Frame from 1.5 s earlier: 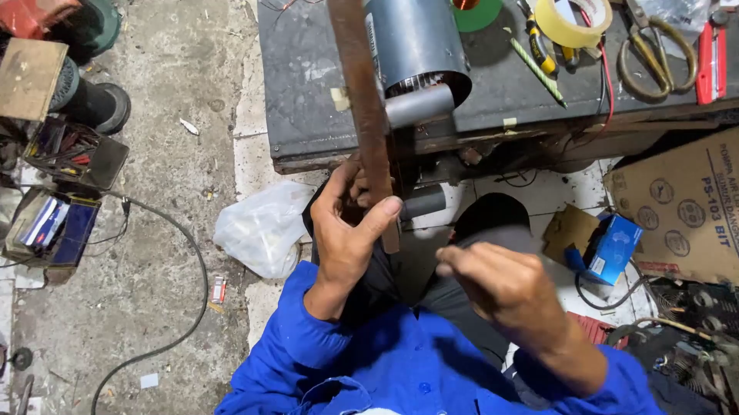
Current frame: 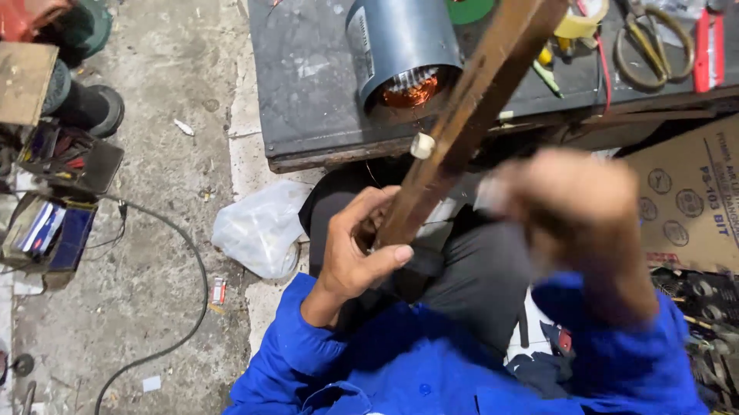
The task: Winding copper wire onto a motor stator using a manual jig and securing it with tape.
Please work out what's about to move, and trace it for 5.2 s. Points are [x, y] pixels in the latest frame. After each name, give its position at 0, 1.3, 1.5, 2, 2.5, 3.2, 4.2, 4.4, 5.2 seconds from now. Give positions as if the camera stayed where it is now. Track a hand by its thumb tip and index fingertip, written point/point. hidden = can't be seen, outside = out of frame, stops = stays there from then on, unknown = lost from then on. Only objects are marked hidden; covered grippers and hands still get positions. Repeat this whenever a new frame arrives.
wooden winding jig with pipe pegs: [460, 121] [445, 131] [411, 126] [412, 117] [416, 123] [409, 148] [403, 145] [414, 151] [384, 138]
copper wire coil: hidden hidden [429, 185] [424, 189] [425, 193] [430, 195] [425, 197] [431, 218] [412, 184]
left hand: [409, 251]/[403, 192] [399, 251]/[388, 196] [386, 248]/[382, 190] [386, 236]/[375, 182] [388, 246]/[370, 187] [394, 257]/[392, 201] [388, 263]/[378, 198] [388, 263]/[382, 204] [379, 248]/[367, 191]
right hand: [492, 197]/[493, 188] [484, 259]/[463, 241] [435, 278]/[394, 251] [392, 307]/[411, 304] [425, 337]/[413, 345] [437, 205]/[428, 168] [406, 293]/[404, 298] [460, 274]/[448, 287] [399, 355]/[408, 353]

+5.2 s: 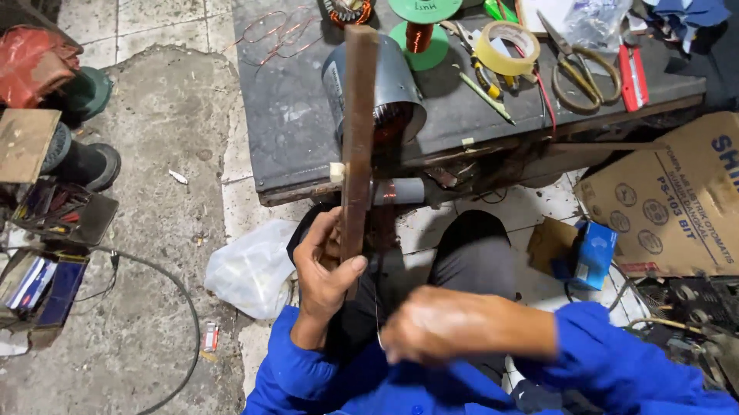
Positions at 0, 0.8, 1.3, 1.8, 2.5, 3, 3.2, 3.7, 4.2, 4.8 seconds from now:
wooden winding jig with pipe pegs: [358, 161] [352, 152] [360, 156] [352, 157] [372, 164] [381, 167] [347, 155] [357, 155] [372, 160] [378, 164]
copper wire coil: [388, 202] [387, 204] [389, 205] [383, 205] [393, 220] [400, 227] [381, 208] [383, 211] [390, 218] [397, 230]
left hand: [361, 259]/[348, 210] [359, 262]/[357, 213] [358, 257]/[351, 211] [356, 259]/[346, 207] [361, 269]/[353, 218] [368, 271]/[361, 222] [351, 257]/[341, 209] [354, 256]/[342, 208] [362, 262]/[352, 214] [361, 275]/[358, 222]
right hand: [390, 363]/[399, 362] [390, 286]/[378, 274] [391, 313]/[384, 319] [385, 268]/[394, 267] [431, 209]/[439, 210] [435, 152]/[426, 147] [384, 336]/[397, 329] [392, 338]/[400, 335] [401, 308]/[414, 317] [439, 160]/[442, 163]

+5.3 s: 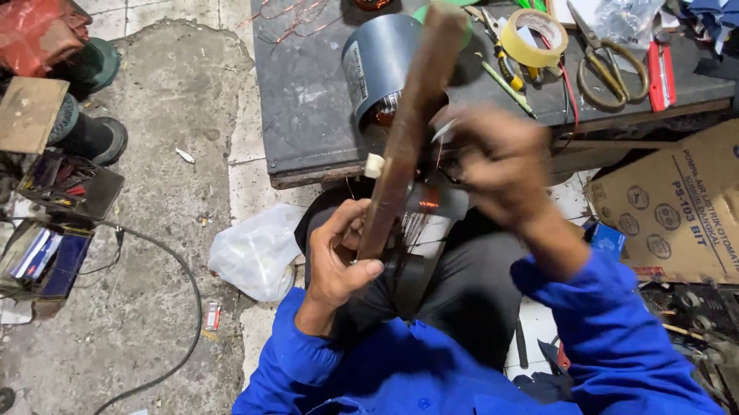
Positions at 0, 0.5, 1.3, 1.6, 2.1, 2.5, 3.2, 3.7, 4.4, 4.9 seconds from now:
wooden winding jig with pipe pegs: [405, 146] [393, 135] [404, 154] [380, 142] [393, 140] [381, 135] [376, 138] [363, 130] [389, 139] [366, 134]
copper wire coil: [420, 218] [415, 203] [416, 221] [400, 205] [406, 207] [401, 198] [405, 205] [391, 193] [409, 213] [398, 205]
left hand: [380, 264]/[377, 206] [375, 259]/[375, 199] [374, 270]/[366, 214] [367, 254]/[356, 203] [372, 251]/[361, 197] [372, 247]/[362, 192] [368, 255]/[368, 197] [361, 249]/[351, 195] [372, 252]/[372, 200] [362, 248]/[362, 194]
right hand: [468, 153]/[437, 129] [424, 197]/[418, 200] [473, 179]/[455, 188] [396, 333]/[405, 325] [423, 302]/[425, 307] [404, 320]/[414, 325] [409, 242]/[376, 198] [400, 282]/[395, 304] [459, 130]/[440, 119] [415, 186]/[404, 177]

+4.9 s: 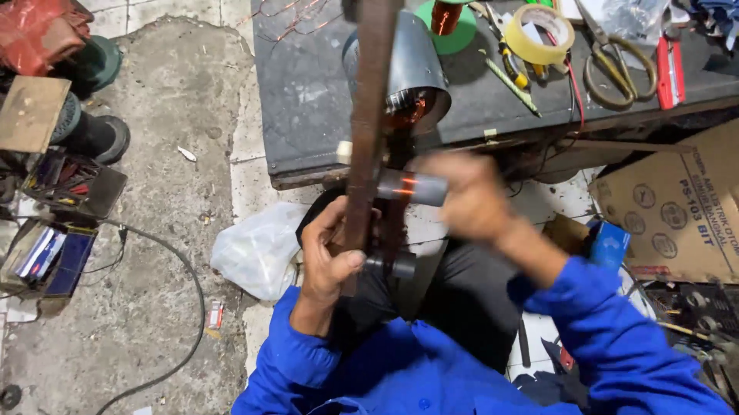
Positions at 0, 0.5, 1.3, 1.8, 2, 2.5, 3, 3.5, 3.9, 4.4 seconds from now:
wooden winding jig with pipe pegs: [368, 136] [367, 134] [400, 143] [396, 143] [367, 128] [367, 128] [383, 141] [385, 144] [375, 139] [382, 137]
copper wire coil: [401, 207] [399, 205] [415, 208] [416, 214] [395, 194] [393, 194] [401, 205] [408, 211] [399, 203] [406, 206]
left hand: [364, 253]/[364, 197] [367, 251]/[362, 194] [374, 253]/[367, 199] [374, 257]/[370, 203] [364, 238]/[355, 184] [363, 237]/[350, 188] [369, 249]/[358, 199] [366, 259]/[360, 204] [367, 246]/[359, 195] [367, 251]/[360, 197]
right hand: [418, 188]/[407, 180] [398, 234]/[395, 246] [464, 181]/[453, 184] [465, 143]/[453, 134] [396, 310]/[404, 315] [398, 332]/[414, 324] [416, 315]/[410, 323] [462, 211]/[477, 238] [419, 296]/[430, 305] [442, 207]/[462, 199]

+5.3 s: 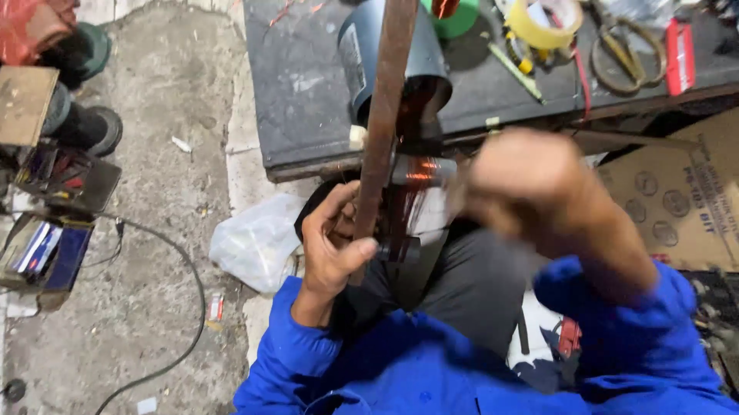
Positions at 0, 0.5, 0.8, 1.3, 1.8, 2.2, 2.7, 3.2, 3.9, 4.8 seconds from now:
wooden winding jig with pipe pegs: [381, 127] [381, 127] [363, 116] [370, 135] [378, 137] [366, 134] [378, 131] [378, 132] [342, 123] [349, 128]
copper wire coil: [412, 196] [407, 199] [400, 183] [400, 203] [403, 205] [394, 201] [402, 200] [403, 203] [392, 194] [393, 205]
left hand: [375, 240]/[370, 186] [372, 241]/[367, 189] [364, 233]/[356, 182] [365, 244]/[351, 193] [365, 253]/[360, 199] [359, 245]/[345, 191] [362, 250]/[350, 196] [366, 248]/[357, 195] [351, 248]/[350, 189] [352, 258]/[350, 197]
right hand: [461, 194]/[473, 199] [460, 156]/[462, 168] [397, 330]/[415, 319] [417, 312]/[420, 315] [461, 242]/[445, 247] [419, 292]/[415, 296] [437, 222]/[444, 229] [462, 211]/[463, 215] [392, 269]/[386, 274] [406, 242]/[411, 248]

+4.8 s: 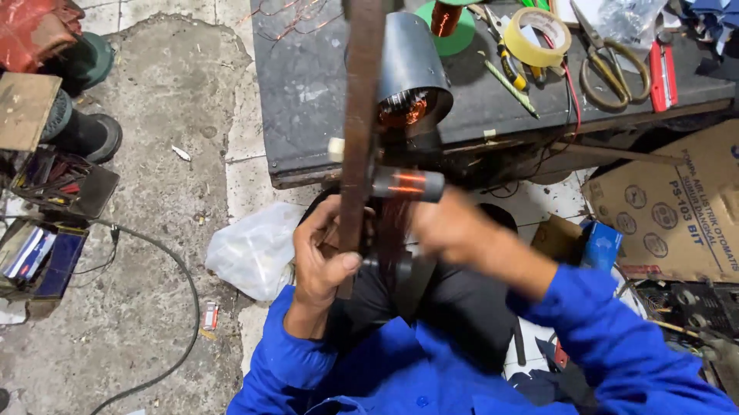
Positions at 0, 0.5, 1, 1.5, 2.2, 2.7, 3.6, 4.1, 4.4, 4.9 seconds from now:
wooden winding jig with pipe pegs: [359, 133] [376, 135] [357, 129] [368, 129] [403, 144] [388, 141] [393, 144] [403, 145] [385, 139] [389, 137]
copper wire coil: [398, 209] [405, 205] [395, 198] [401, 199] [422, 220] [420, 216] [419, 221] [428, 221] [404, 207] [407, 209]
left hand: [361, 257]/[358, 199] [369, 258]/[359, 196] [361, 252]/[351, 198] [368, 245]/[352, 191] [380, 263]/[372, 206] [374, 261]/[373, 201] [374, 265]/[368, 204] [381, 267]/[375, 205] [367, 252]/[355, 197] [368, 255]/[359, 200]
right hand: [411, 245]/[415, 250] [374, 222]/[362, 218] [390, 297]/[399, 311] [392, 309]/[400, 312] [467, 139]/[446, 131] [444, 154]/[427, 154] [449, 123]/[436, 113] [465, 162]/[437, 141] [421, 283]/[421, 283] [449, 227]/[436, 253]

